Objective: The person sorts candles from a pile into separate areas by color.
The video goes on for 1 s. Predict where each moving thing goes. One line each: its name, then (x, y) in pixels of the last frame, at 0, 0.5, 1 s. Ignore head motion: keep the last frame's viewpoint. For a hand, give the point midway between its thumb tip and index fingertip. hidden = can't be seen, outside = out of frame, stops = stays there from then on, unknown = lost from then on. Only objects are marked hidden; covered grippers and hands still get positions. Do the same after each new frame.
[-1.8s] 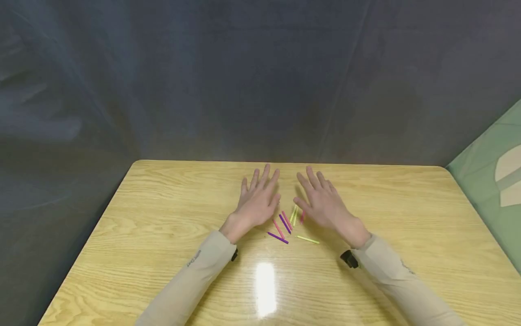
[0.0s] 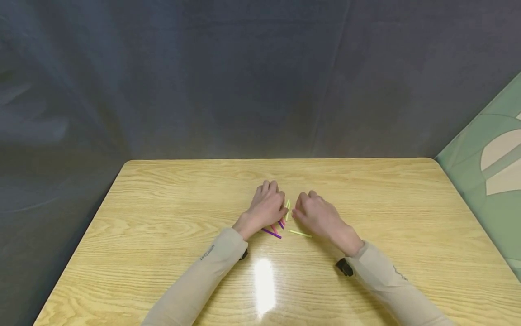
left hand: (289, 211) (287, 207) (283, 203)

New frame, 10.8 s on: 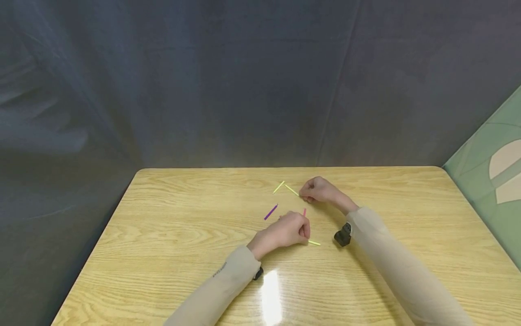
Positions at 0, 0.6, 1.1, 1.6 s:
yellow candle: (311, 242) (311, 244) (310, 238) (290, 214)
left hand: (313, 241) (313, 243) (311, 236) (292, 215)

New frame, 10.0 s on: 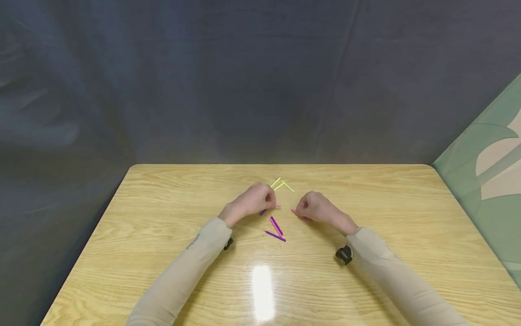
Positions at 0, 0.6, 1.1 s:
pink candle: (273, 207) (259, 199) (245, 197)
left hand: (279, 205) (262, 198) (249, 197)

